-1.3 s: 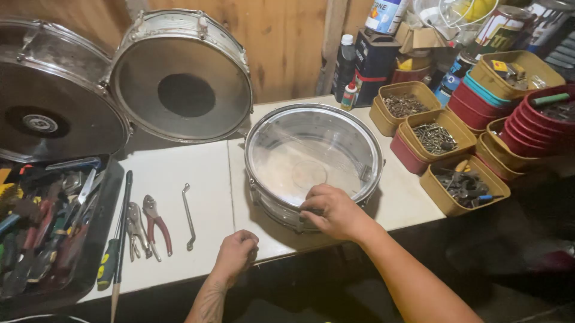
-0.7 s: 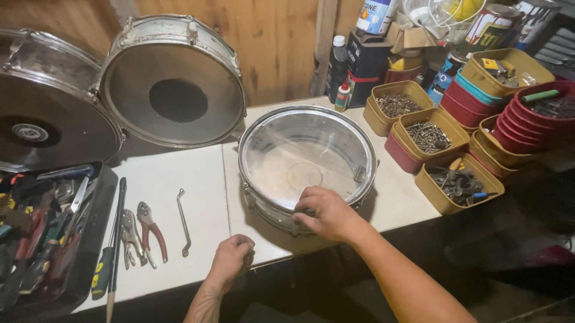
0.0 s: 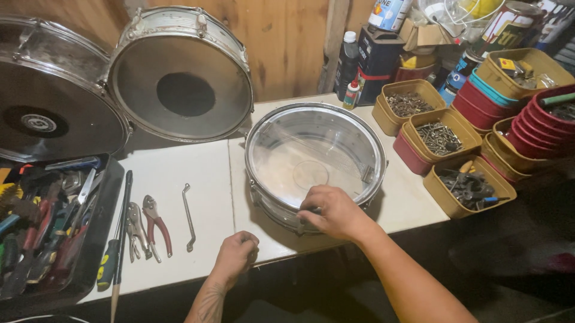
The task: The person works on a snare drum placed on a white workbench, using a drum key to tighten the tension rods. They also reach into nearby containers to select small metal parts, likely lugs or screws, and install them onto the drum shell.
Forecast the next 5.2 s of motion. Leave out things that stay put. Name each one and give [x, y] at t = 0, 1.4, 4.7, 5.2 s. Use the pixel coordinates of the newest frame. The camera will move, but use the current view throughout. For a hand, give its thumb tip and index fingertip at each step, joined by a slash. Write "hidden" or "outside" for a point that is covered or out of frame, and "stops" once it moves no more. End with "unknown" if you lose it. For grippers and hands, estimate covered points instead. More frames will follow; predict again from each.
metal tension rod: [301, 217] [309, 203] hidden hidden
right hand: [298, 215]/[302, 214] [316, 200]/[313, 182] [416, 105]/[413, 107] [416, 94]/[416, 99]

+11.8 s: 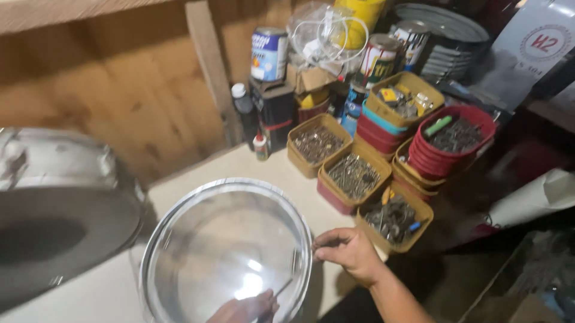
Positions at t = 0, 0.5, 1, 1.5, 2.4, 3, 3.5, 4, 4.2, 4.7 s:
metal tension rod: [282, 289] outside outside outside outside outside outside outside stops
small metal washer: [314, 249] outside outside outside hidden hidden hidden hidden hidden hidden
left hand: [272, 307]/[268, 314] outside outside outside outside outside outside outside outside outside
right hand: [315, 255]/[315, 244] outside outside outside outside outside outside outside outside outside

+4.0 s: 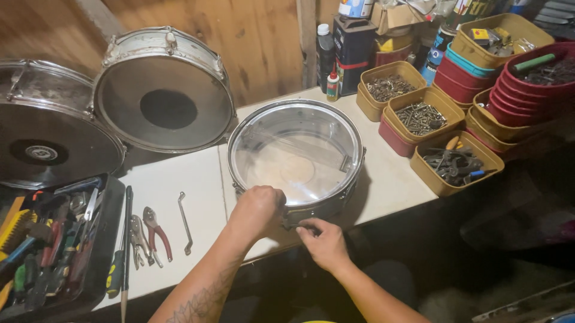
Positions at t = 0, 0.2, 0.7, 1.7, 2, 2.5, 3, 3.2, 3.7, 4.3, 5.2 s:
left hand: [288, 224]/[274, 215] [283, 224]/[276, 215] [279, 221]/[275, 215] [278, 211]/[279, 199] [286, 227]/[272, 215] [285, 216]/[273, 210] [285, 214]/[274, 210] [284, 222]/[282, 203] [285, 208]/[275, 205] [284, 207]/[270, 209] [278, 217]/[273, 212]

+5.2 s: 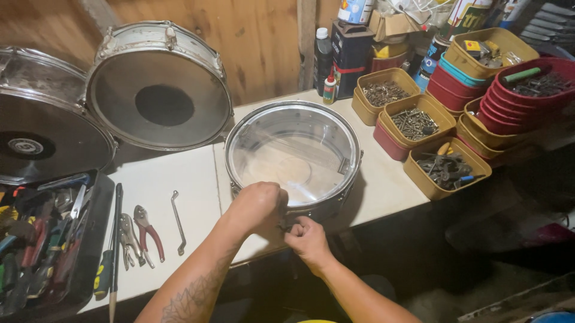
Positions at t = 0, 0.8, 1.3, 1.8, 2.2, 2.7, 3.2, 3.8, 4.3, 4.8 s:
left hand: [278, 219]/[272, 214] [279, 217]/[270, 213] [279, 231]/[277, 217] [281, 221]/[270, 217] [277, 213]/[273, 206] [280, 235]/[278, 220] [279, 224]/[278, 217] [284, 220]/[284, 215] [283, 227]/[281, 220] [283, 220]/[281, 219]
right hand: [288, 237]/[299, 234] [291, 240]/[289, 228] [289, 238]/[295, 233] [291, 240]/[302, 236] [283, 237]/[293, 223] [288, 239]/[297, 234] [287, 236]/[290, 223] [293, 209]/[288, 204] [284, 214]/[285, 209] [282, 213]/[289, 208]

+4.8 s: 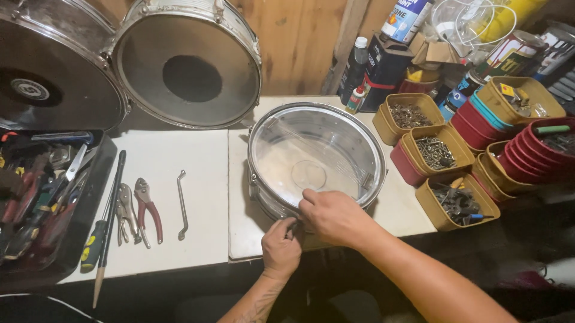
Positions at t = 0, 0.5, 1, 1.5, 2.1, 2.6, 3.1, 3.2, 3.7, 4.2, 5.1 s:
chrome snare drum with clear head: [316, 163] [316, 163] [316, 163] [316, 163] [316, 163] [316, 163] [316, 163] [316, 163] [315, 167] [322, 169] [340, 170]
left hand: [300, 225]/[299, 223] [298, 224]/[294, 235] [294, 235]/[296, 222] [297, 226]/[297, 222] [299, 227]/[297, 220] [294, 228]/[287, 238] [298, 226]/[294, 232] [298, 227]/[294, 232] [292, 229]/[288, 224] [281, 204]/[273, 204] [257, 190]/[254, 184]
right hand: [303, 218]/[312, 214] [294, 214]/[309, 214] [308, 217]/[302, 212] [309, 219]/[313, 218] [297, 224]/[303, 217] [297, 222]/[306, 216] [292, 215]/[308, 217] [289, 215]/[311, 219] [360, 187]/[373, 191] [361, 213]/[363, 204] [328, 247]/[329, 240]

